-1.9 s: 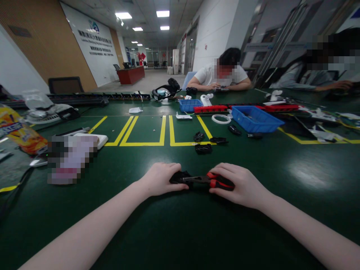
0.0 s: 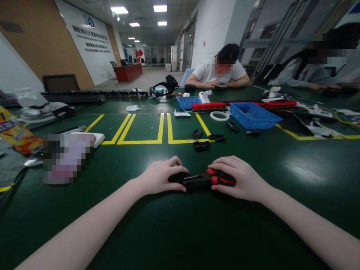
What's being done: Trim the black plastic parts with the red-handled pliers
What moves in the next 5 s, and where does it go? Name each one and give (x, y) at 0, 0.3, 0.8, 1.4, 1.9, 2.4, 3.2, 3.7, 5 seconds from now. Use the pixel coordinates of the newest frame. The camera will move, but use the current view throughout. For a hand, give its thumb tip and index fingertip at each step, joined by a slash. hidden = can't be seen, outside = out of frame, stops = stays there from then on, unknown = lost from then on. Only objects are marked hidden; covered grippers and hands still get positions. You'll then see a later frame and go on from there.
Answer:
left hand: (186, 190)/(188, 174) (186, 189)/(190, 172) (176, 182)/(190, 168) (172, 178)/(187, 162) (185, 196)/(190, 162) (186, 194)/(187, 167) (187, 194)/(187, 167) stops
right hand: (214, 185)/(209, 168) (214, 185)/(209, 168) (215, 184)/(210, 168) (214, 185)/(211, 168) (206, 185)/(204, 167) (207, 183)/(205, 166) (208, 183)/(206, 168) (206, 184)/(205, 170) (205, 186)/(202, 171)

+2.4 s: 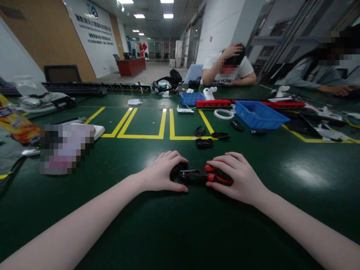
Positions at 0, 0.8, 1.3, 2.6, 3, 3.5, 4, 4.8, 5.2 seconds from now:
red-handled pliers: (208, 175) (208, 174) (208, 175) (206, 177) (209, 175) (208, 176) (210, 176) (216, 172) (216, 173)
left hand: (187, 191)/(188, 164) (188, 191)/(189, 164) (188, 192)/(189, 163) (189, 193)/(191, 162) (188, 189)/(191, 161) (187, 189)/(191, 162) (190, 196)/(189, 166) (187, 183)/(185, 170) (185, 178)/(186, 173)
right hand: (209, 181)/(208, 163) (209, 181)/(209, 166) (208, 182)/(207, 168) (207, 184)/(204, 169) (210, 182)/(208, 168) (209, 183)/(207, 168) (212, 182)/(209, 166) (217, 178)/(216, 162) (218, 178)/(214, 162)

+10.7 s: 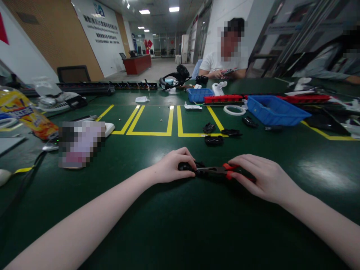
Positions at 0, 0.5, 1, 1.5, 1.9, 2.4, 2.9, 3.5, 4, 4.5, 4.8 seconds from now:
left hand: (195, 176)/(196, 171) (195, 175)/(196, 170) (194, 175)/(195, 170) (194, 173)/(197, 169) (194, 172)/(197, 169) (193, 170)/(198, 169) (194, 175)/(199, 169) (192, 170)/(199, 169) (191, 169)/(198, 170) (195, 176)/(200, 170) (202, 186)/(197, 172)
right hand: (233, 171)/(229, 166) (238, 165)/(230, 162) (237, 167)/(230, 162) (229, 179)/(225, 164) (230, 177)/(227, 164) (226, 180)/(225, 166) (226, 179)/(226, 165) (228, 180)/(226, 166) (226, 179)/(225, 165) (225, 179)/(225, 166) (222, 180)/(223, 166)

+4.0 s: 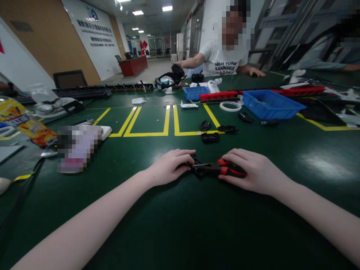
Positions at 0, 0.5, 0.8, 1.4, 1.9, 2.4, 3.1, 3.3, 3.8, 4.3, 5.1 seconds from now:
black plastic part: (191, 165) (191, 167) (189, 170) stops
left hand: (187, 167)/(194, 167) (191, 174)/(196, 168) (198, 183)/(194, 169) (195, 182)/(194, 170) stops

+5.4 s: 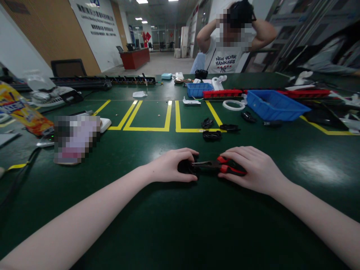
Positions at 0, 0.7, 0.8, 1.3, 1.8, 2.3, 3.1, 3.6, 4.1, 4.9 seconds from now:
red-handled pliers: (221, 166) (219, 168) (219, 168) (226, 163) (226, 166) (211, 148) (217, 155) (214, 158) stops
left hand: (195, 180)/(194, 168) (196, 181)/(194, 169) (196, 181)/(194, 169) (196, 181)/(195, 169) (196, 181)/(194, 168) (195, 172)/(192, 161) (201, 179)/(200, 164) (200, 178)/(200, 163) (199, 176)/(200, 160) (200, 179)/(203, 161)
right hand: (221, 173)/(222, 158) (220, 175)/(219, 160) (220, 174)/(219, 160) (224, 172)/(225, 155) (230, 160)/(216, 154) (214, 147)/(208, 146) (212, 151)/(214, 151) (212, 153)/(212, 154) (213, 154)/(214, 155) (213, 154)/(214, 156)

